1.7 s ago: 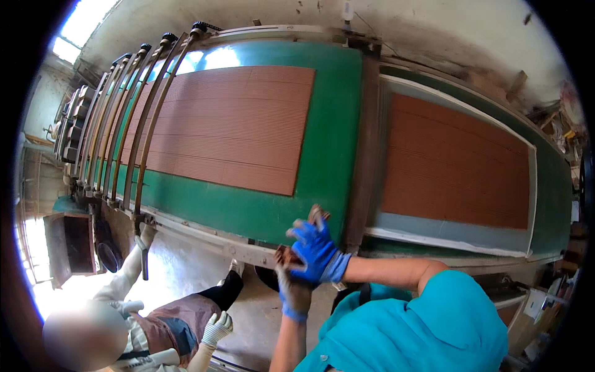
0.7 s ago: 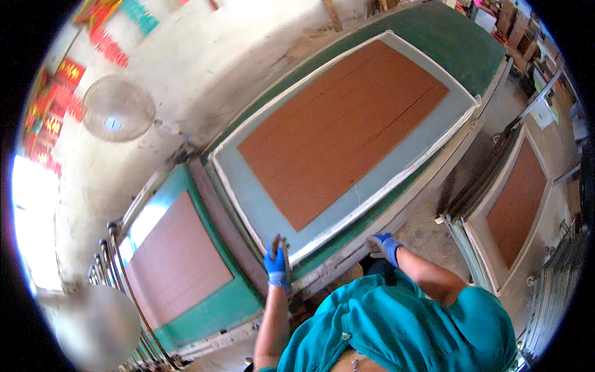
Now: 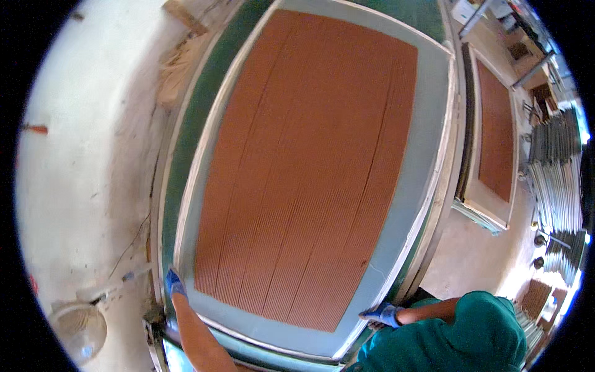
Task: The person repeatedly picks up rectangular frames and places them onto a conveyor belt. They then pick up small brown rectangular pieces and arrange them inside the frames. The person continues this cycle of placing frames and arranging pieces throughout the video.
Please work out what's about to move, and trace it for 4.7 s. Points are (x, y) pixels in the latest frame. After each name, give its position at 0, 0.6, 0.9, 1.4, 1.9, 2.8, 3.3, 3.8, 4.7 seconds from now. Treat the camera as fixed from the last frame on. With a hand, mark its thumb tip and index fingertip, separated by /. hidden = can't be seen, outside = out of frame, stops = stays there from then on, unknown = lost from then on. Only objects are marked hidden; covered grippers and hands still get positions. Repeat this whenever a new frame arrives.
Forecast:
white-edged grey mesh frame with brown sheet: (307, 167) (334, 108) (385, 136) (441, 208) (510, 155) (496, 134) (501, 128) stops
left hand: (167, 267)/(169, 271) (176, 208)/(183, 204) (246, 300)/(258, 287) outside (489, 242)/(472, 236) (455, 168)/(452, 174) (450, 213)/(441, 218) (416, 319)/(420, 318) (390, 364)/(389, 355)
right hand: (362, 316)/(363, 319) (451, 213)/(434, 216) (507, 214)/(494, 224) (513, 249)/(503, 251) (546, 222)/(540, 228) (515, 192)/(512, 198) (500, 218)/(499, 220) (477, 233)/(476, 230) (383, 296)/(389, 292)

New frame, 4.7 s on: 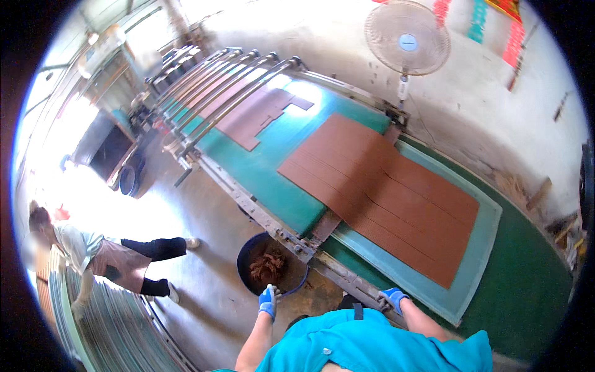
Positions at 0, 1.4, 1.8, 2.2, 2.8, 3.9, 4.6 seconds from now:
green mesh frame with brown sheet: (409, 214) (409, 214) (409, 214) (409, 214) (409, 214) (409, 214) (464, 253)
bunch of brown ribbed scraps: (274, 116) (274, 116) (304, 119) (318, 118) (309, 135) (265, 240) hidden
left hand: (269, 286)/(276, 288) (251, 205)/(255, 207) (266, 179)/(268, 180) (276, 185)/(277, 188) (293, 189)/(293, 198) (263, 230)/(268, 233) (420, 158)/(424, 155)
right hand: (379, 295)/(375, 301) (311, 152)/(312, 147) (308, 124)/(310, 123) (335, 115)/(342, 116) (309, 164)/(318, 162) (346, 291)/(347, 294) (388, 277)/(377, 277)

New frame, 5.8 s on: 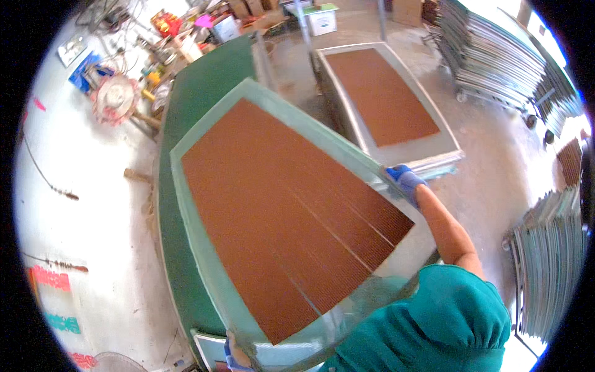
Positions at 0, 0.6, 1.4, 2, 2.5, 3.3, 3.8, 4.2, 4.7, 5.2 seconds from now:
green mesh frame with brown sheet: (279, 212) (348, 173) (396, 84) (386, 100) stops
left hand: (228, 333)/(240, 327) (296, 314)/(305, 309) (340, 113)/(345, 121) (359, 168)/(363, 174) (374, 265)/(381, 264) (450, 305)/(448, 299) (424, 352)/(420, 346) (447, 282)/(449, 276) outside/(409, 366) outside
right hand: (383, 170)/(386, 181) (453, 147)/(452, 163) (456, 83)/(457, 92) (444, 134)/(450, 139) (419, 172)/(420, 173) (355, 242)/(355, 237) (333, 320)/(338, 314) (326, 293)/(329, 294) outside outside

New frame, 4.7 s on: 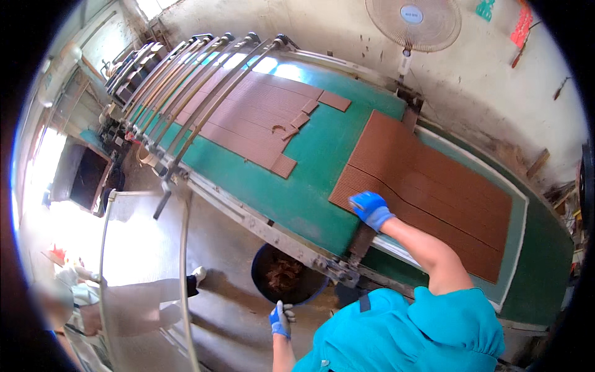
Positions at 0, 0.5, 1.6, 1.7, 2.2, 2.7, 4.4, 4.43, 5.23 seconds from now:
white-edged green mesh frame with brown sheet: (448, 209) (448, 209) (448, 209) (448, 209) (448, 209) (448, 209) (448, 209) (448, 209) (498, 243)
bunch of brown ribbed scraps: (299, 122) (309, 114) (360, 117) (367, 116) (378, 131) (303, 240) hidden hidden hidden
left hand: (280, 303)/(291, 305) (277, 202)/(279, 202) (328, 201)/(319, 203) (334, 199)/(327, 201) (357, 178)/(359, 187) (261, 258)/(272, 257) (288, 314)/(290, 312) (297, 316)/(298, 313) (471, 176)/(474, 165)
right hand: (354, 206)/(355, 204) (283, 149)/(279, 141) (342, 136)/(346, 126) (358, 148)/(361, 137) (364, 168)/(369, 169) (361, 164)/(361, 155) (369, 248)/(360, 247) (358, 251)/(349, 250) (460, 279)/(447, 279)

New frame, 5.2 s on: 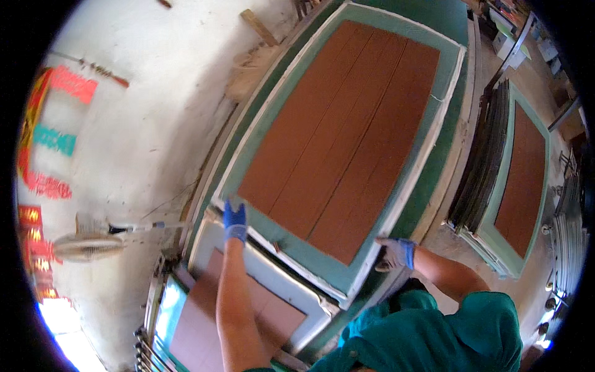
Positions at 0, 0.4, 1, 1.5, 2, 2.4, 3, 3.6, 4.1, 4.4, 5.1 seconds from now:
white-edged green mesh frame with brown sheet: (346, 139) (348, 123) (439, 135) (490, 248) (545, 204) (557, 189) (523, 195) (527, 181) stops
left hand: (242, 207)/(230, 196) (214, 171)/(215, 176) (277, 211)/(291, 211) (330, 320)/(336, 307) (464, 236)/(457, 230) (518, 194)/(510, 197) (472, 218)/(465, 223) (436, 295)/(430, 298) (416, 338)/(414, 335) (388, 364)/(389, 361) outside
right hand: (376, 240)/(372, 253) (379, 238)/(385, 250) (506, 205)/(495, 214) (521, 290)/(510, 291) (551, 267)/(541, 273) (562, 242)/(555, 250) (527, 252)/(525, 257) (517, 249)/(518, 247) (445, 305)/(437, 301) outside (253, 336)/(246, 332)

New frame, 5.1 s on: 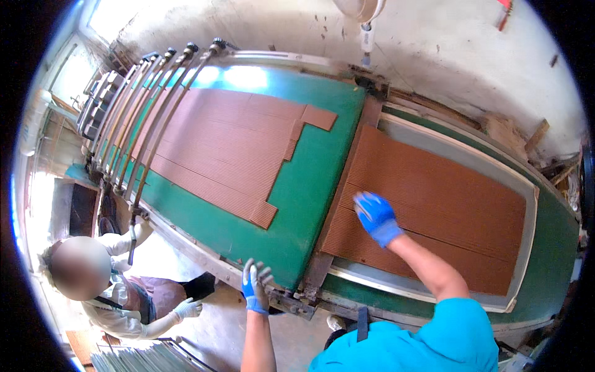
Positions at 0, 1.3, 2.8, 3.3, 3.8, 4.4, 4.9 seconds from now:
beige-edged grey mesh frame with brown sheet: (437, 214) (437, 214) (477, 240) (507, 271) (468, 341) outside outside
bunch of brown ribbed scraps: (292, 149) (298, 280) hidden hidden hidden hidden hidden
left hand: (253, 269)/(255, 264) (291, 288)/(293, 280) (422, 125)/(415, 122) (468, 176)/(457, 182) (436, 236)/(424, 238) (470, 324)/(465, 319) (475, 368)/(469, 364)
right hand: (358, 211)/(357, 201) (298, 301)/(305, 298) (407, 289)/(396, 289) (458, 349)/(450, 346) outside outside outside

